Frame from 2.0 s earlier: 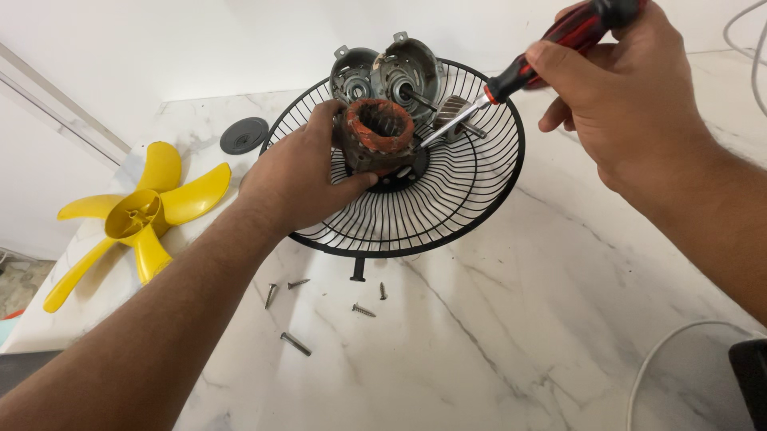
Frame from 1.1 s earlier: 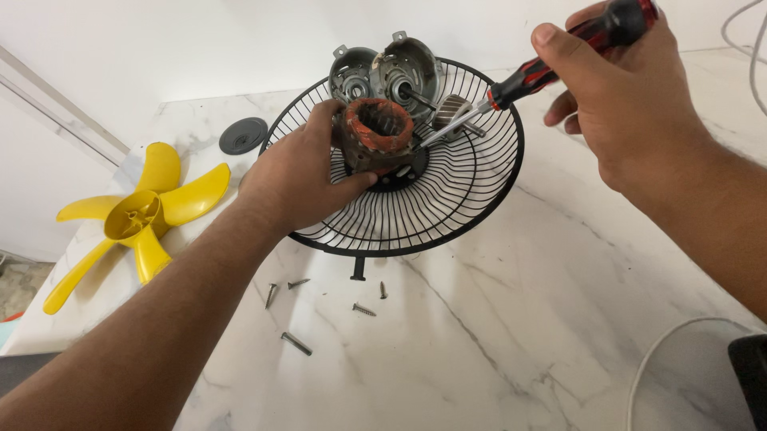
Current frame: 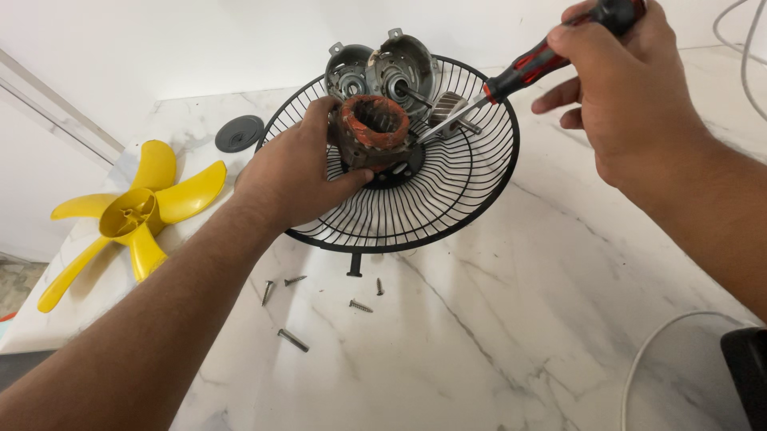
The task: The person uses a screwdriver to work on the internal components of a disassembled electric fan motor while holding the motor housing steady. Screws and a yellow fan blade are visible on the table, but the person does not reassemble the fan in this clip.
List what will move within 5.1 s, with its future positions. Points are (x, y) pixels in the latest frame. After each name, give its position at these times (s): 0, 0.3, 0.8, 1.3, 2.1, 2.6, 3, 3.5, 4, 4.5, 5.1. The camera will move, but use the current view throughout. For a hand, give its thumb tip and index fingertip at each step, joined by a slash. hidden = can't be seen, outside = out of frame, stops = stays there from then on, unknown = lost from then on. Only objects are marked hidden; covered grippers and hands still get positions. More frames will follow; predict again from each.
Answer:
right hand: (570, 42)/(582, 25) (557, 28)/(570, 39) (558, 33)/(569, 16) (547, 38)/(582, 29) (561, 24)/(573, 40) (544, 38)/(580, 16) (552, 32)/(581, 23) (569, 43)/(577, 2) (567, 34)/(577, 17) (568, 33)/(599, 13) (569, 27)/(584, 36)

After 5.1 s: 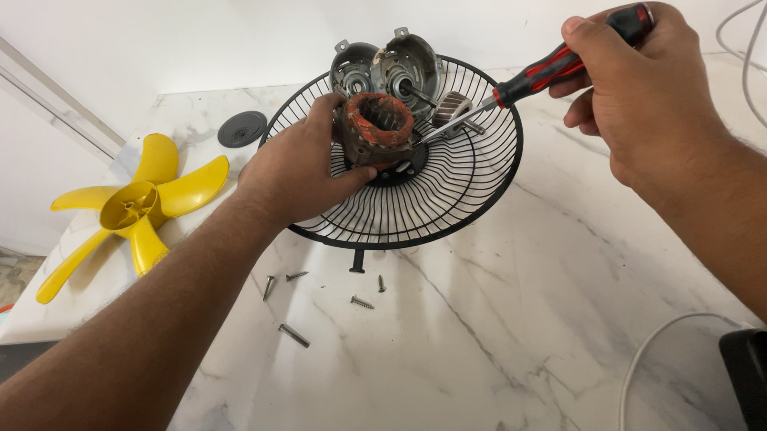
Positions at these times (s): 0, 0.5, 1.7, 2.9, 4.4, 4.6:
right hand: (579, 28)/(593, 38) (576, 33)/(593, 32) (578, 44)/(611, 15) (586, 73)/outside (560, 33)/(589, 23) (574, 50)/(591, 16)

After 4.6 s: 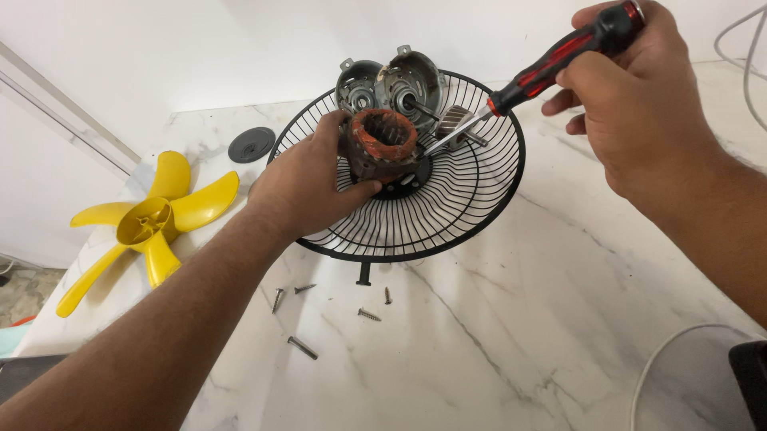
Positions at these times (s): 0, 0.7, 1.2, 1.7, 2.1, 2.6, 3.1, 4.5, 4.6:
right hand: (572, 64)/(589, 30) (606, 32)/(581, 38) (596, 65)/(596, 33) (587, 65)/(591, 30) (577, 52)/(591, 36) (561, 37)/(585, 44) (568, 47)/(584, 45) (571, 51)/(588, 33) (573, 57)/(584, 32)

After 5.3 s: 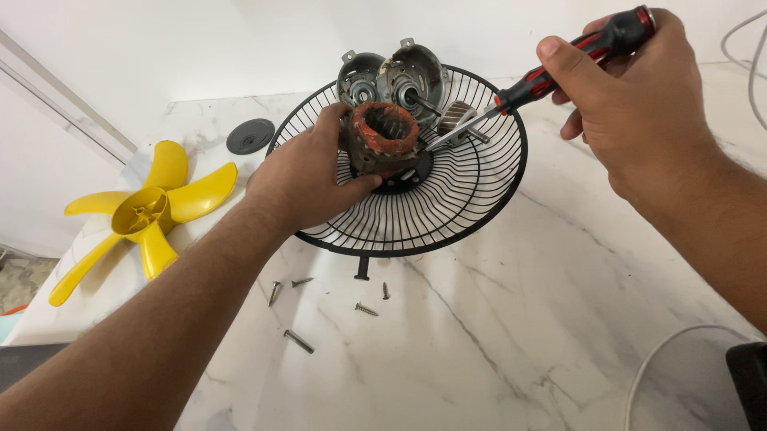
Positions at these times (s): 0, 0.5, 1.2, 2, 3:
right hand: (555, 51)/(594, 38) (575, 59)/(592, 27) (587, 48)/(599, 15) (562, 50)/(586, 24) (577, 57)/(583, 25)

